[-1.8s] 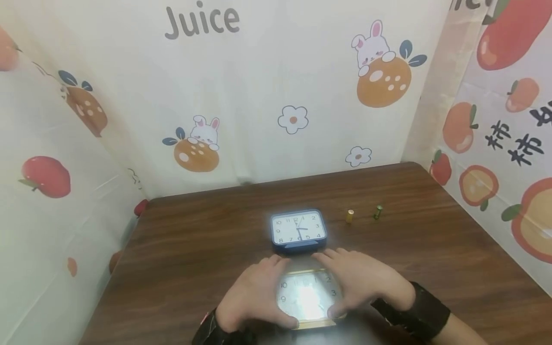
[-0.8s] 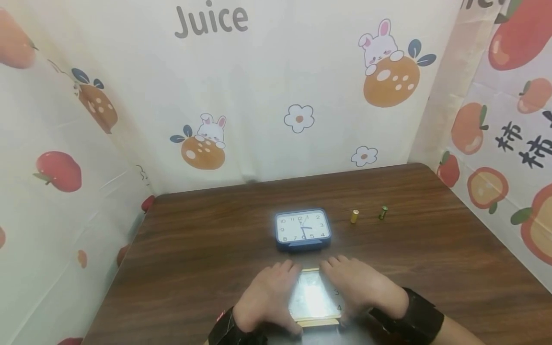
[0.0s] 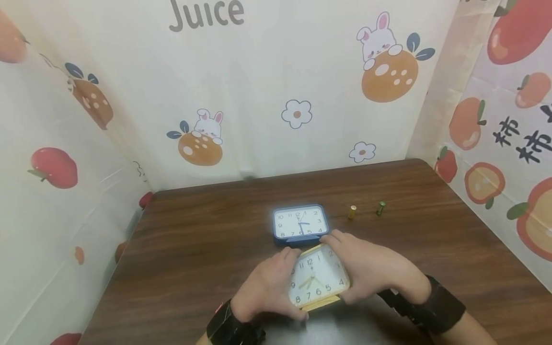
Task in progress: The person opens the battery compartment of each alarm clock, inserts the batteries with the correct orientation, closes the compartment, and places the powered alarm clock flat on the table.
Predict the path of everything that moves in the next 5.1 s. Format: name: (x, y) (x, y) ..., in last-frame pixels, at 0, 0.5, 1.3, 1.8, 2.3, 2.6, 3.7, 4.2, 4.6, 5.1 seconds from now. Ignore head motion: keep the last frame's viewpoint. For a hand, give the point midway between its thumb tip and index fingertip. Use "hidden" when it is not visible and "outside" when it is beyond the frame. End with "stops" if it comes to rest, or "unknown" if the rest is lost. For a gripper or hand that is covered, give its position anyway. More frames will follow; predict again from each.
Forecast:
yellow alarm clock: (316, 277) (316, 276) (309, 271) (306, 272) (306, 271) (307, 271) (310, 277) (311, 280) stops
left hand: (307, 286) (306, 283) (307, 271) (303, 272) (302, 267) (305, 266) (296, 273) (294, 280) (292, 286) (290, 291)
right hand: (330, 270) (321, 265) (305, 267) (307, 268) (313, 267) (317, 273) (319, 276) (319, 278) stops

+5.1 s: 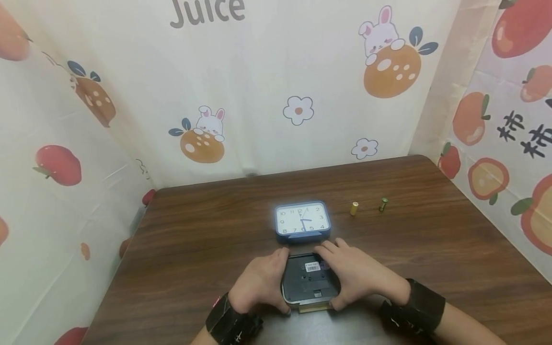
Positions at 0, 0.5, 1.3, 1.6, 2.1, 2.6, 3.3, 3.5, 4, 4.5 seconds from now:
right hand: (321, 280) (320, 280) (309, 286) stops

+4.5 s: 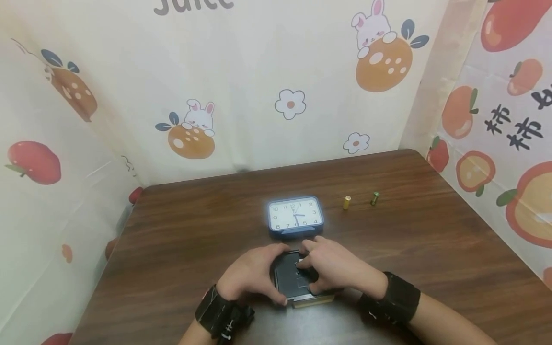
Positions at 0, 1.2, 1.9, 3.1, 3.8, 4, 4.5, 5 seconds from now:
black battery cover: (304, 281) (305, 281) (305, 282) (307, 276) (321, 263) (325, 256) (330, 244) (337, 239)
right hand: (302, 281) (303, 282) (311, 287) (314, 280) (323, 264) (327, 260) (334, 246) (344, 241)

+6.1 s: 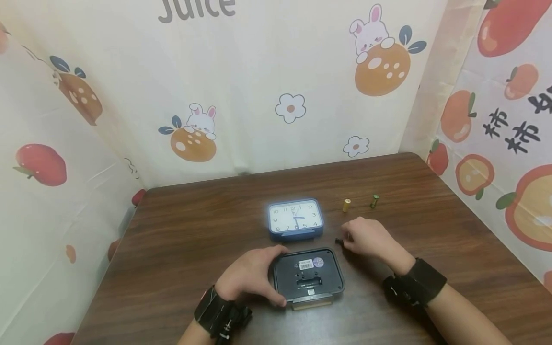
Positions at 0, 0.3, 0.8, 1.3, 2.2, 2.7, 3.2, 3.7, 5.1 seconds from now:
right hand: (348, 244) (347, 247) (348, 249) (343, 243) (353, 213) (353, 209) (351, 206) stops

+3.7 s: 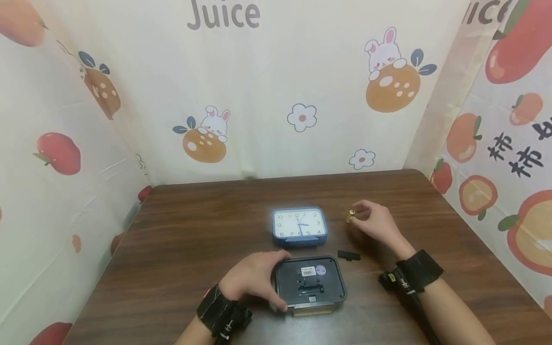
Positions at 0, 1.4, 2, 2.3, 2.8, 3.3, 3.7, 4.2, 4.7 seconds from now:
right hand: (354, 215) (352, 216) (355, 212) (356, 212) (355, 211) (352, 213) (348, 215) (345, 220) (344, 222)

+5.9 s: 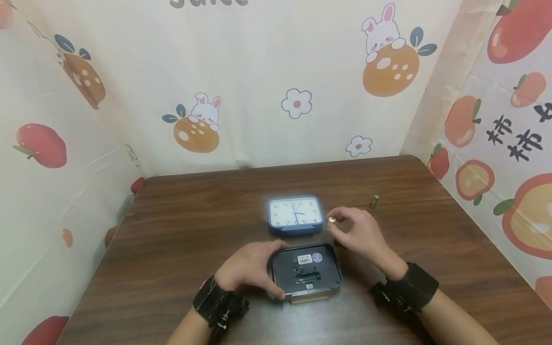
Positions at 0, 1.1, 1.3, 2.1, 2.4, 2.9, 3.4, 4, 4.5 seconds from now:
yellow battery: (330, 224) (321, 236) (319, 239) (312, 256) (312, 264) (310, 270) (307, 273) stops
right hand: (331, 224) (321, 235) (318, 238) (311, 256) (311, 263) (309, 272) (305, 275) (305, 280) (303, 283)

